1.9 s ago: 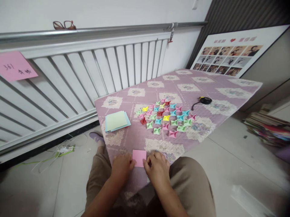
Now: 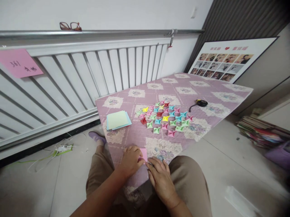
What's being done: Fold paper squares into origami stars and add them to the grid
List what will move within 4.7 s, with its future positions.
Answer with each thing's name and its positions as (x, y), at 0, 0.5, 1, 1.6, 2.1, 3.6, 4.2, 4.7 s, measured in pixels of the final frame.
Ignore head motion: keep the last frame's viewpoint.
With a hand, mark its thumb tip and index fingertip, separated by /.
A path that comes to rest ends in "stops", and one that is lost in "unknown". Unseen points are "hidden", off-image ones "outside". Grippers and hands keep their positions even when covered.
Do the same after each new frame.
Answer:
pink origami paper: (143, 155) (140, 156) (141, 155) (140, 155) (143, 154) (138, 162) stops
left hand: (143, 159)/(142, 157) (135, 161)/(136, 154) (133, 162)/(135, 154) (133, 162)/(135, 154) (127, 161)/(129, 149) (125, 169)/(125, 171) (125, 165)/(124, 168) (125, 163)/(123, 165)
right hand: (151, 170)/(144, 163) (151, 170)/(145, 163) (144, 176)/(139, 167) (145, 157)/(146, 151) (147, 160)/(148, 163) (139, 171)/(139, 174) (139, 166)/(140, 173) (138, 165)/(141, 171)

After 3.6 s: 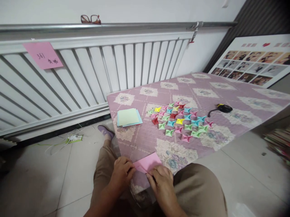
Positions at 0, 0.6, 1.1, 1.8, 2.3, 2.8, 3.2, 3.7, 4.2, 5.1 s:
left hand: (134, 168)/(134, 170) (134, 164)/(133, 167) (135, 162)/(132, 164) (135, 161)/(132, 161) (139, 165)/(141, 162) (140, 170)/(144, 166) (133, 162)/(141, 162) (131, 172)/(137, 167) (125, 172)/(133, 165) (123, 169)/(133, 164)
right hand: (149, 173)/(149, 176) (149, 168)/(150, 175) (148, 167)/(150, 173) (149, 166)/(151, 173) (148, 167)/(151, 173) (150, 172)/(147, 170) (140, 180)/(138, 168) (139, 183)/(140, 169) (153, 186)/(149, 176) (143, 171)/(143, 167)

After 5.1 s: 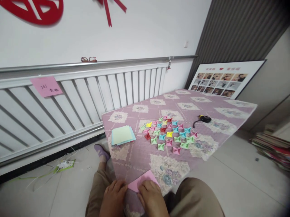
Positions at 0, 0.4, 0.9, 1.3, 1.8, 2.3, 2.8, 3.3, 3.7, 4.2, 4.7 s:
pink origami paper: (143, 180) (146, 180) (137, 181) (143, 183) (144, 183) (144, 182) (144, 181) (145, 178) stops
left hand: (117, 192)/(127, 186) (130, 186)/(136, 188) (123, 179)/(126, 171) (137, 205)/(143, 190) (138, 200)/(143, 187) (141, 200)/(143, 187) (136, 191)/(140, 189) (135, 179)/(134, 181) (135, 177)/(134, 181) stops
right hand: (138, 193)/(137, 187) (139, 189)/(139, 191) (146, 177)/(147, 183) (152, 182)/(151, 174) (149, 190)/(145, 184) (150, 194)/(144, 183) (150, 192)/(148, 192) (149, 188)/(148, 192) (148, 185)/(150, 191) (148, 184)/(150, 191) (149, 183)/(150, 190)

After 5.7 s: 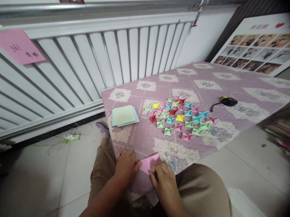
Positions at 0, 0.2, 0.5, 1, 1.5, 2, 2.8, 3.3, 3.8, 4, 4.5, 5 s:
pink origami paper: (149, 163) (148, 164) (147, 162) (148, 163) (148, 165) (150, 165) (148, 164) (150, 163) (149, 178) (149, 179) (148, 188) (143, 198)
left hand: (139, 161)/(135, 163) (138, 161)/(135, 161) (138, 161)/(136, 161) (137, 177)/(142, 171) (129, 172)/(134, 166) (140, 174)/(143, 166) (137, 176)/(143, 165) (131, 172)/(129, 156) (148, 194)/(150, 170) (145, 182)/(145, 183) (148, 183)/(149, 186) (149, 193)/(147, 193)
right hand: (150, 169)/(153, 174) (151, 170)/(150, 170) (150, 173)/(144, 169) (149, 180)/(143, 171) (160, 185)/(149, 177) (161, 185)/(151, 177) (151, 173)/(148, 170) (158, 173)/(154, 174) (156, 183)/(159, 187) (156, 187)/(159, 192) (155, 193)/(154, 195) (158, 206)/(152, 204)

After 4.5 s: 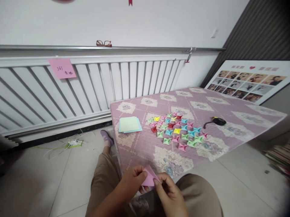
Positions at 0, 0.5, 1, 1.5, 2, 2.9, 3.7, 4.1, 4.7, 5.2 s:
pink origami paper: (149, 177) (146, 181) (145, 182) (144, 185) (146, 184) (148, 185) (149, 180) (149, 179) (150, 176) (150, 176)
left hand: (150, 172)/(150, 177) (151, 174)/(149, 179) (149, 174)/(149, 180) (148, 173)/(147, 178) (146, 174)/(147, 180) (148, 177)/(149, 179) (148, 184)/(148, 187) (148, 186)/(148, 188) (148, 177)/(145, 187) (148, 179)/(146, 186)
right hand: (155, 179)/(153, 184) (156, 188)/(152, 186) (157, 191)/(151, 188) (157, 190)/(150, 187) (154, 180)/(157, 191) (152, 181)/(153, 189) (155, 179)/(156, 187) (156, 177)/(156, 185) (151, 179)/(152, 188) (150, 178)/(151, 187)

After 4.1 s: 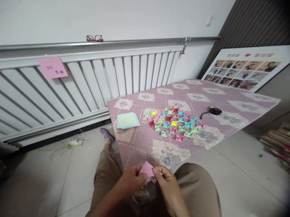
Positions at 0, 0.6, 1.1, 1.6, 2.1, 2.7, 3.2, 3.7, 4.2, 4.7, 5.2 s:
pink origami paper: (147, 170) (148, 167) (148, 167) (149, 167) (148, 166) (149, 166) (149, 168) (149, 166) (148, 164) (144, 166) (144, 169)
left hand: (146, 176)/(147, 178) (146, 168)/(144, 177) (147, 170)/(145, 177) (146, 168)/(146, 177) (146, 169)/(146, 179) (145, 171)/(145, 178) (145, 173)/(144, 177) (142, 169)/(140, 176) (141, 166)/(138, 163) (148, 171)/(147, 170) (145, 173)/(147, 170)
right hand: (154, 167)/(154, 175) (149, 169)/(151, 178) (148, 169)/(149, 177) (147, 169)/(148, 178) (146, 170)/(148, 179) (148, 169)/(150, 177) (145, 171)/(146, 177) (152, 169)/(150, 175) (154, 168)/(155, 173) (147, 173)/(149, 178) (148, 174)/(147, 172)

